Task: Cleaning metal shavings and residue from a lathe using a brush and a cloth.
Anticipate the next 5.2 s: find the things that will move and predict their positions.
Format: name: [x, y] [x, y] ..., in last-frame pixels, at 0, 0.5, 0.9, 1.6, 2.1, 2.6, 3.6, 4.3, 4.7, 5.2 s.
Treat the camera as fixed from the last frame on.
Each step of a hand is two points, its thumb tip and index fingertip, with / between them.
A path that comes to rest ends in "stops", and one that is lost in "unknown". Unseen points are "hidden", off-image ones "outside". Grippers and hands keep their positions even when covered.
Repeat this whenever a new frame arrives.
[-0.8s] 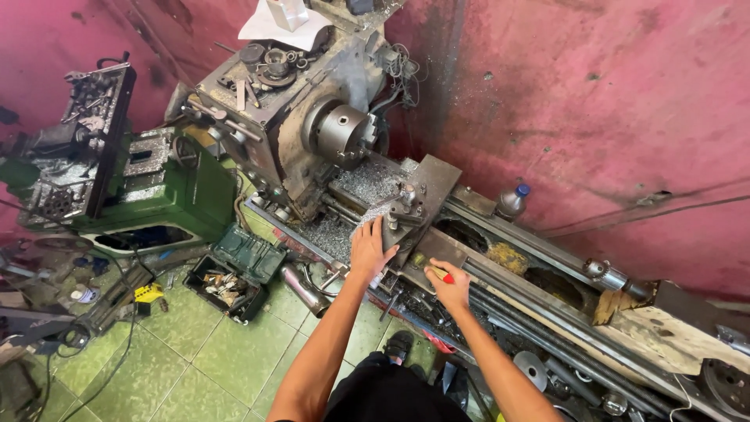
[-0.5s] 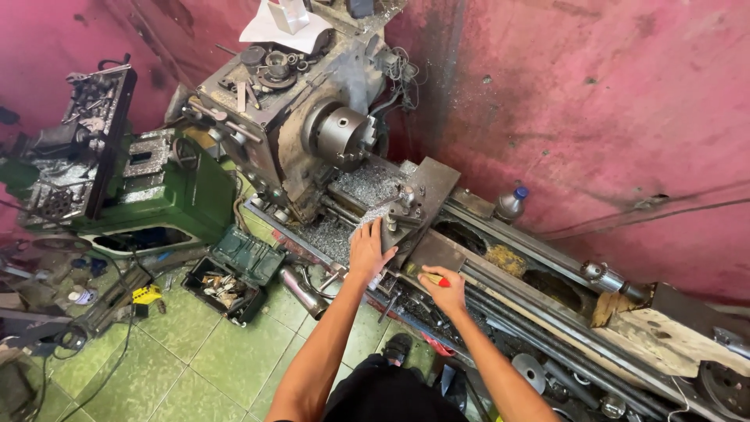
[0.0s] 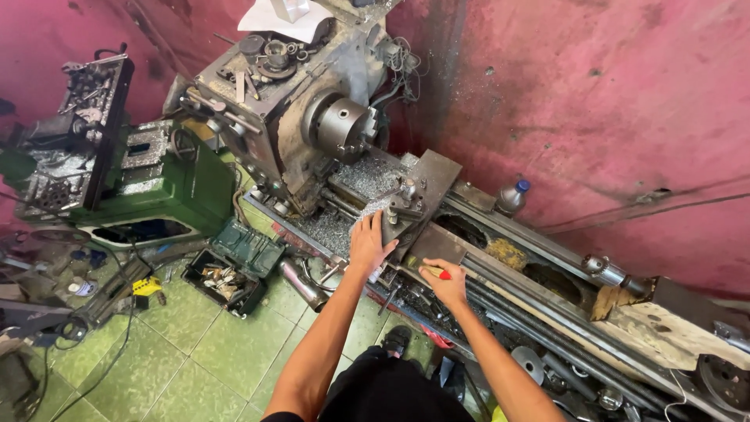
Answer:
red-handled paint brush: [431, 270] [431, 269] [434, 266] [432, 271] [433, 270] [433, 270] [443, 274] [432, 279] [435, 282] [435, 285]
right hand: [418, 274]/[422, 264] [419, 272]/[423, 261] [419, 266]/[424, 257] [418, 274]/[422, 264] [422, 275]/[424, 263] [420, 274]/[422, 263] [436, 275]/[439, 269] [421, 280]/[425, 272] stops

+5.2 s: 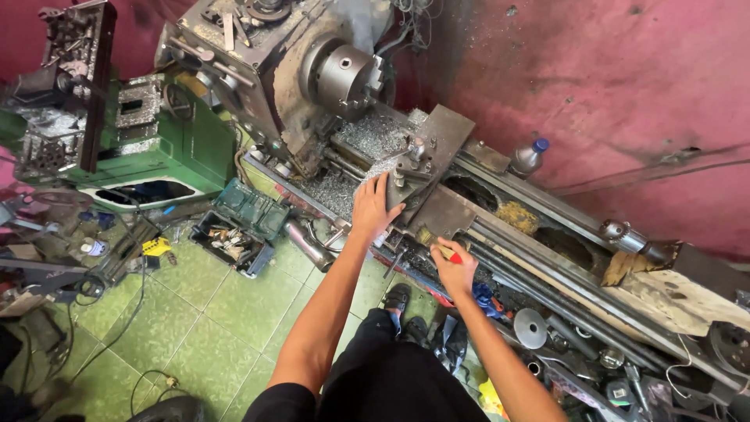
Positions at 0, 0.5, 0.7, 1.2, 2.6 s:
red-handled paint brush: [443, 250] [439, 244] [437, 242] [429, 240] [407, 248]
left hand: [404, 208]/[386, 172] [404, 207]/[387, 172] [403, 208]/[386, 173] [393, 212]/[380, 176] [385, 209]/[374, 176]
right hand: [432, 250]/[437, 240] [428, 244]/[434, 235] [426, 244]/[432, 234] [416, 238]/[423, 230] [398, 239]/[403, 234]

